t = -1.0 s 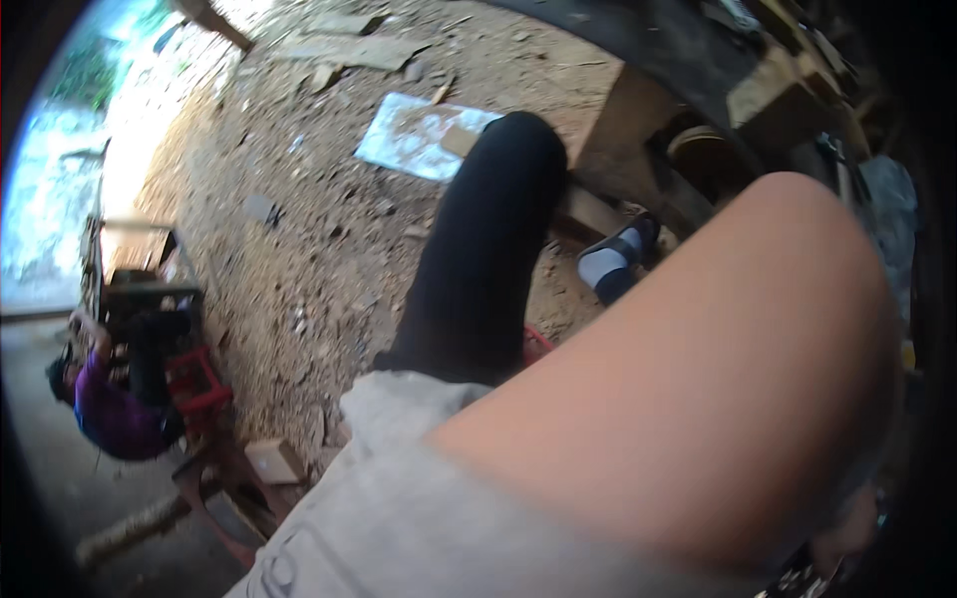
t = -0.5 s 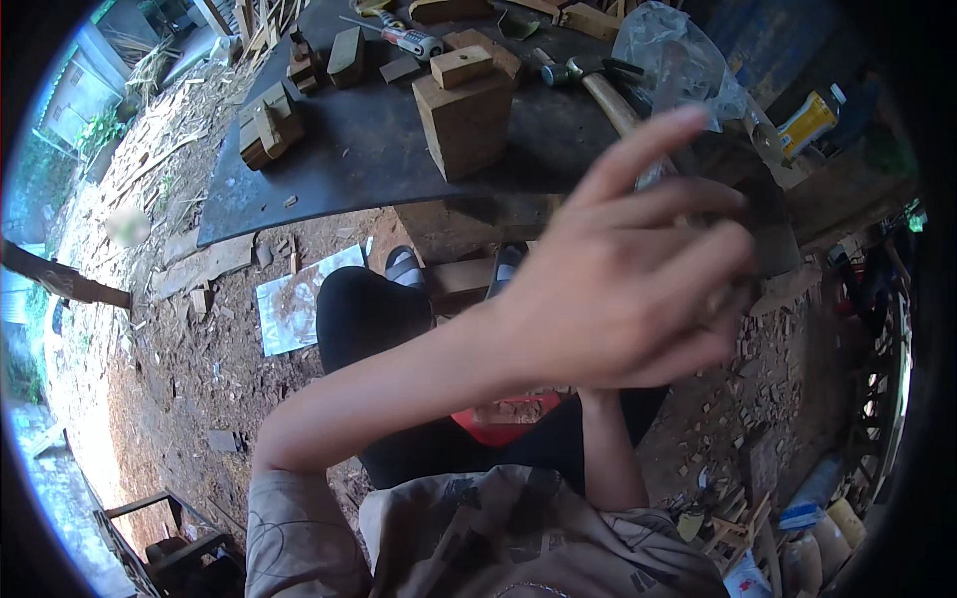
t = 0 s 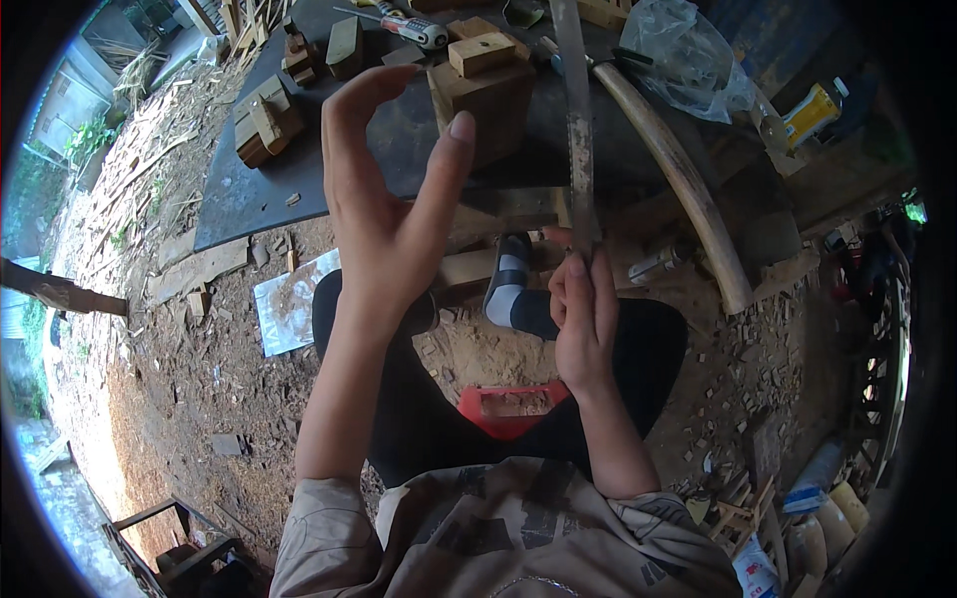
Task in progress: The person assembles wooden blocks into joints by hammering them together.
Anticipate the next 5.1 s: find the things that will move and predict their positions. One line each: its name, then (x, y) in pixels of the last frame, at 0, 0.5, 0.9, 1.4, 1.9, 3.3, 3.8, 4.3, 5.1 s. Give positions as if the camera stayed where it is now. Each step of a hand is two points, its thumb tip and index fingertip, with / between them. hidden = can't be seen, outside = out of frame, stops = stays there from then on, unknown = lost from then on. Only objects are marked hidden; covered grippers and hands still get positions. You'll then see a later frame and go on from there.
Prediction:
wooden block with a small tenon piece: (483, 99) (483, 94) (501, 127) (510, 143) (497, 134) (510, 185) (499, 197) stops
long flat metal saw blade: (577, 120) (569, 144) (571, 164) (569, 185) (656, 200) (585, 188) (578, 203) (574, 203) (571, 197)
left hand: (452, 128)/(410, 74) (515, 115)/(467, 51) (521, 159)/(508, 86) (529, 171)/(528, 106) (523, 171)/(503, 99) (496, 240)/(510, 156) (489, 255)/(498, 181) (476, 256)/(501, 189) (480, 255)/(499, 187)
right hand: (578, 259)/(549, 236) (581, 293)/(558, 261) (584, 299)/(562, 266) (581, 306)/(572, 285) (615, 312)/(598, 280) (593, 324)/(569, 296) (589, 329)/(549, 322) (586, 308)/(539, 307) (579, 278)/(537, 302)

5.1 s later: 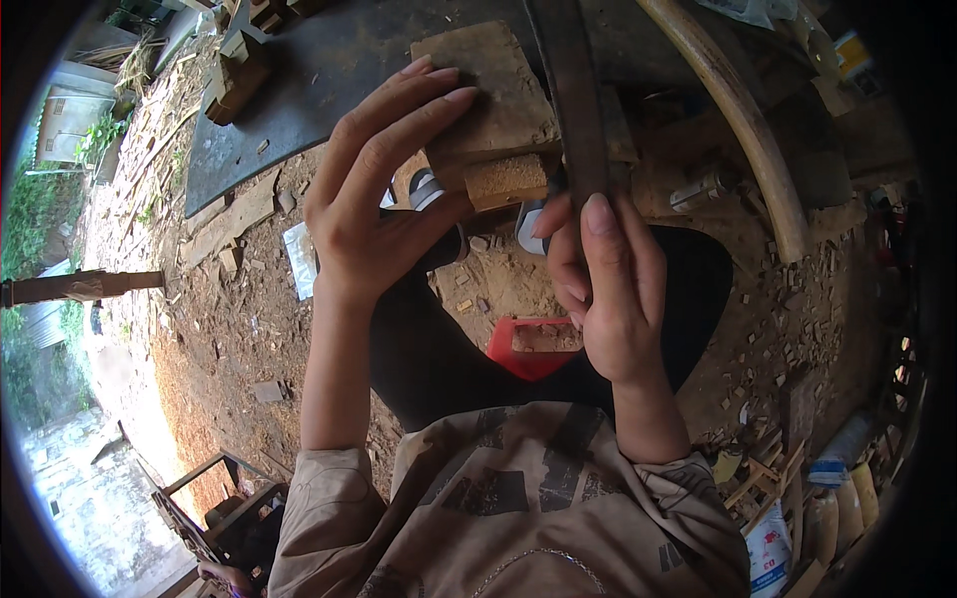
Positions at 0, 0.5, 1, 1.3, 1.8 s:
wooden block with a small tenon piece: (489, 115) (512, 103) (531, 89) (525, 104) (493, 102)
long flat metal saw blade: (577, 99) (628, 18) outside (612, 4) (592, 19)
left hand: (471, 178)/(472, 91) (507, 152)/(485, 62) (535, 127)/(523, 39) (529, 144)/(510, 43) (500, 147)/(494, 51)
right hand: (594, 204)/(542, 234) (633, 150)/(578, 166) (629, 118)/(574, 132) (626, 127)/(575, 146) (603, 136)/(552, 133)

